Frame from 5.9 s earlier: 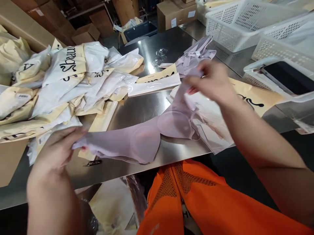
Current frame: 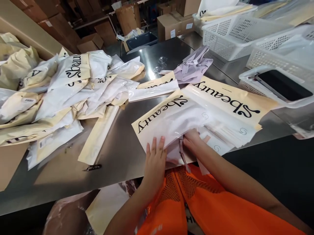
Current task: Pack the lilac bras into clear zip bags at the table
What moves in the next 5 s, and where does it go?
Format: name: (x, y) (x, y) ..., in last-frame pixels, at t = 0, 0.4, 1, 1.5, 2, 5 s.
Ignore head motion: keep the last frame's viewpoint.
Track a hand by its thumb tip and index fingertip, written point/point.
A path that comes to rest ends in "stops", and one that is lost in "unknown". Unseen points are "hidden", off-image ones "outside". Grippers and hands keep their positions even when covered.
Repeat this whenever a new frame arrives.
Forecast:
lilac bra: hidden (171, 129) (174, 127) (151, 133) (158, 139) hidden
clear zip bag with sbeauty logo: (168, 121) (167, 118) (168, 117) (159, 124) (159, 138) outside
left hand: (160, 158)/(169, 145) (156, 153)/(165, 137) (157, 154)/(168, 137) (127, 149)/(129, 147) (122, 136)/(116, 119) (137, 149)/(136, 143)

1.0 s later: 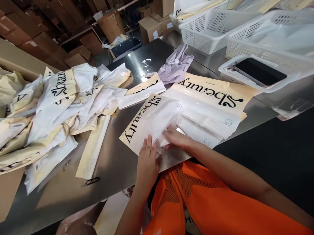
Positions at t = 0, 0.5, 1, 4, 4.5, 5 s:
lilac bra: (162, 129) (139, 140) (136, 147) hidden hidden hidden
clear zip bag with sbeauty logo: (151, 122) (143, 130) (137, 147) outside stops
left hand: (149, 159)/(156, 140) (116, 160)/(118, 157) (102, 150)/(94, 135) (131, 156)/(130, 150) (131, 161)/(131, 155) (132, 164)/(134, 155)
right hand: (160, 133)/(157, 134) (178, 112)/(172, 112) (153, 113)/(155, 115) unknown

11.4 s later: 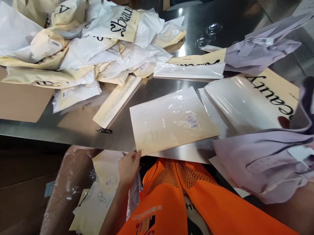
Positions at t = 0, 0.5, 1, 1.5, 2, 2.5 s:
clear zip bag with barcode sticker: (173, 121) (140, 116) stops
lilac bra: hidden hidden (183, 136) (172, 132) (173, 132) (182, 132)
left hand: (139, 150)/(135, 164) (105, 122)/(98, 122) (151, 133)/(142, 122) (168, 137)/(165, 127) (173, 121)/(172, 118) (114, 113)/(123, 114)

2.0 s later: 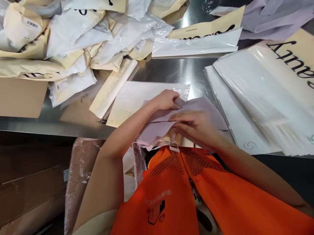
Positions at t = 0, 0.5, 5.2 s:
clear zip bag with barcode sticker: (137, 101) (137, 101) (187, 101)
lilac bra: (177, 119) (187, 116) (199, 109)
left hand: (176, 107)/(176, 104) (105, 100)/(120, 101) (188, 95)/(190, 82)
right hand: (176, 120)/(173, 121) outside (181, 113)/(182, 110)

